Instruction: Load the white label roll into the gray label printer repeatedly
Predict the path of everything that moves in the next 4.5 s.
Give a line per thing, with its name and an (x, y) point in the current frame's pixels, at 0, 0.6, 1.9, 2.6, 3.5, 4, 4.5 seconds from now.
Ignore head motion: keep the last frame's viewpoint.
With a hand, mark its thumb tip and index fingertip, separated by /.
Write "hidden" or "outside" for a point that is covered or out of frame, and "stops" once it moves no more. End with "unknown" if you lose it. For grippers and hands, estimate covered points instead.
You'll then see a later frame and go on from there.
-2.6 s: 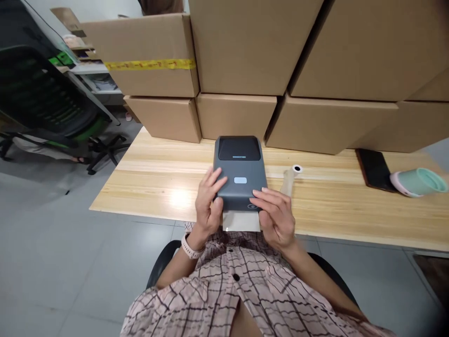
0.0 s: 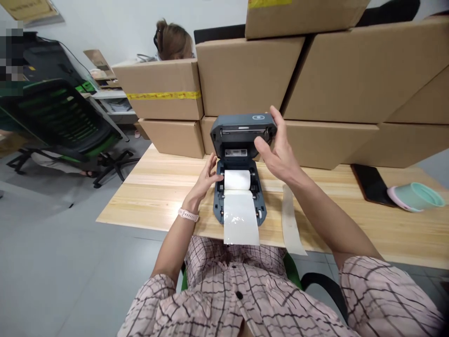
large white label roll: (237, 180) (237, 180) (273, 166) stops
small white label roll: (292, 184) (292, 184) (292, 184) (258, 186) (236, 189) stops
left hand: (224, 176)/(217, 153) (224, 186)/(220, 159) (221, 188)/(223, 159) (223, 188)/(224, 159) (228, 185)/(223, 159) (230, 184)/(222, 159) (214, 165)/(221, 160)
right hand: (255, 142)/(269, 105) (247, 130)/(263, 93) (271, 170)/(269, 146) (253, 193)/(244, 183) (238, 215)/(232, 207) (244, 207)/(234, 196) (283, 95)/(252, 99)

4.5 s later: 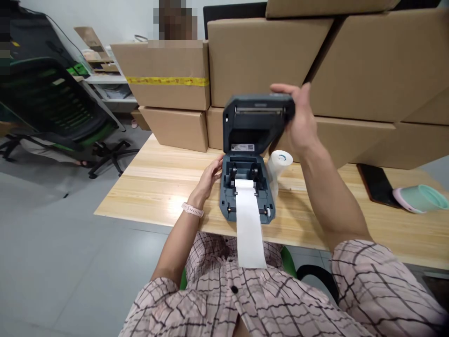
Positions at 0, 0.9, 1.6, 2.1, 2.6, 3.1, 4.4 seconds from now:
gray label printer: (247, 163) (247, 183) (247, 182) (251, 180) (249, 165) (248, 158) (246, 158)
small white label roll: (244, 185) (244, 185) (244, 185) (244, 185) (244, 185) (244, 185) (306, 179)
left hand: (220, 159)/(227, 154) (222, 201)/(215, 189) (223, 217)/(224, 240) (226, 209)/(229, 190) (233, 177)/(224, 153) (235, 179)/(226, 155) (229, 181)/(217, 154)
right hand: (307, 83)/(268, 87) (265, 200)/(252, 186) (247, 202)/(246, 196) (275, 214)/(284, 183) (269, 129)/(291, 92) (259, 144)/(247, 134) (304, 186)/(299, 175)

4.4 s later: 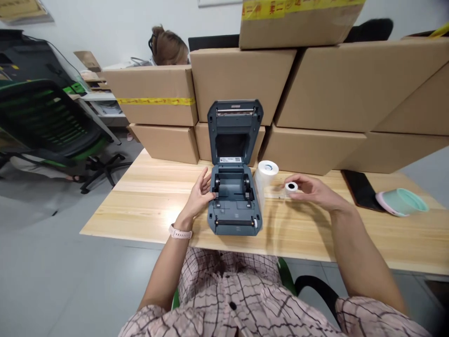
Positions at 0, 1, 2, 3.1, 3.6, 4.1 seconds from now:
large white label roll: (267, 173) (277, 158) (231, 184) stops
left hand: (218, 194)/(207, 167) (218, 193)/(209, 167) (218, 194)/(210, 167) (219, 193)/(214, 168) (232, 214)/(210, 179) (230, 231)/(201, 198)
right hand: (289, 196)/(284, 185) (279, 158)/(260, 154) (231, 229)/(221, 211) (221, 250)/(217, 221) (253, 223)/(242, 193) (272, 105)/(249, 103)

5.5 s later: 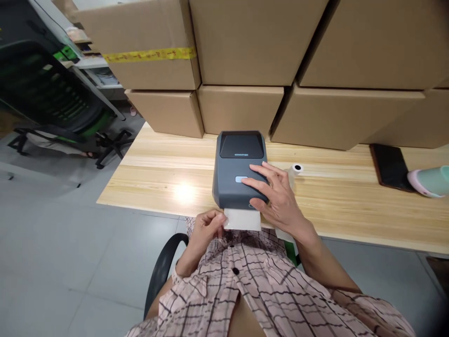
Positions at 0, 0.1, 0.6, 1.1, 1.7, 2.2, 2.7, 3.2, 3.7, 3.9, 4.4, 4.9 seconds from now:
gray label printer: (241, 170) (241, 171) (240, 171) (241, 170) (244, 165) (242, 144) stops
large white label roll: hidden hidden hidden hidden hidden (239, 160) (238, 160) (244, 156) (282, 142) (278, 144) stops
small white label roll: (297, 170) (297, 170) (297, 170) (297, 170) (297, 170) (297, 170) (297, 170) (297, 170) (297, 170) (297, 170) (300, 162) (237, 166)
left hand: (224, 213)/(222, 228) (231, 216)/(226, 227) (210, 207)/(213, 209) (221, 200)/(211, 176) (201, 177)/(210, 155) (227, 167)/(220, 138) (225, 171)/(215, 138) (224, 170)/(212, 138) (224, 171)/(216, 138) stops
right hand: (248, 201)/(242, 182) (248, 200)/(241, 181) (242, 199)/(239, 182) (262, 207)/(265, 172) (275, 197)/(279, 150) (255, 88)/(287, 35) (233, 155)/(226, 118) (250, 172)/(225, 131) (278, 151)/(275, 116) (281, 148)/(282, 119) (299, 172)/(286, 166) (233, 169)/(230, 162)

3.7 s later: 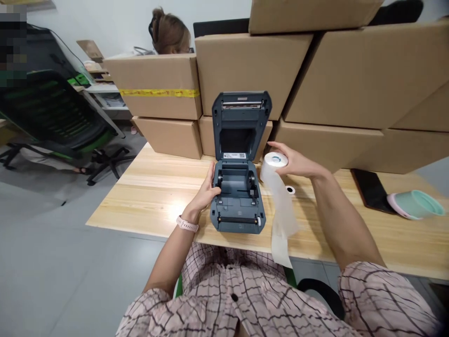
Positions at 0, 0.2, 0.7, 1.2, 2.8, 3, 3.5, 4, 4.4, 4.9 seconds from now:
gray label printer: (238, 167) (238, 166) (238, 165) (240, 165) (239, 167) (239, 187) (238, 192) stops
small white label roll: (290, 191) (290, 191) (291, 186) (234, 188) (235, 192) stops
left hand: (221, 192)/(214, 160) (221, 192)/(215, 160) (222, 191)/(217, 160) (222, 191)/(216, 160) (212, 169)/(217, 164) (202, 167)/(208, 161) (224, 228)/(235, 209) (210, 240)/(217, 251) (234, 247)/(223, 262) (223, 228)/(209, 200)
right hand: (271, 174)/(266, 144) (274, 172)/(273, 146) (291, 196)/(279, 189) (231, 191)/(227, 184) unknown

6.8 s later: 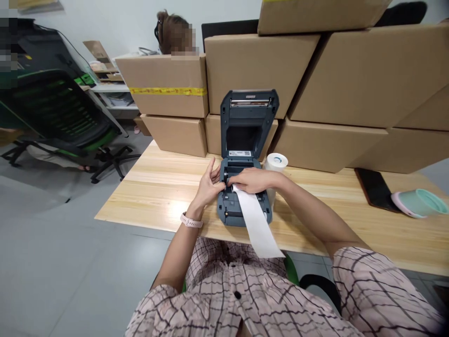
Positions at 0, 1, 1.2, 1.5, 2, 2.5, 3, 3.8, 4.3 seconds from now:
large white label roll: (276, 164) (276, 164) (277, 166) (282, 162) (240, 178) (238, 177) (241, 179) stops
small white label roll: (240, 185) (304, 187) stops
left hand: (225, 185)/(213, 157) (226, 184)/(216, 158) (226, 184)/(216, 158) (227, 184)/(216, 159) (227, 185)/(218, 158) (228, 184)/(219, 158) (230, 183)/(221, 159) (237, 206)/(225, 167) (231, 207)/(210, 174)
right hand: (238, 187)/(228, 188) (302, 179)/(294, 158) (277, 174)/(270, 154) (282, 164)/(270, 152) (233, 191)/(231, 176) (243, 212)/(228, 196) (243, 248)/(228, 210) (274, 159)/(264, 141) (287, 118)/(261, 114)

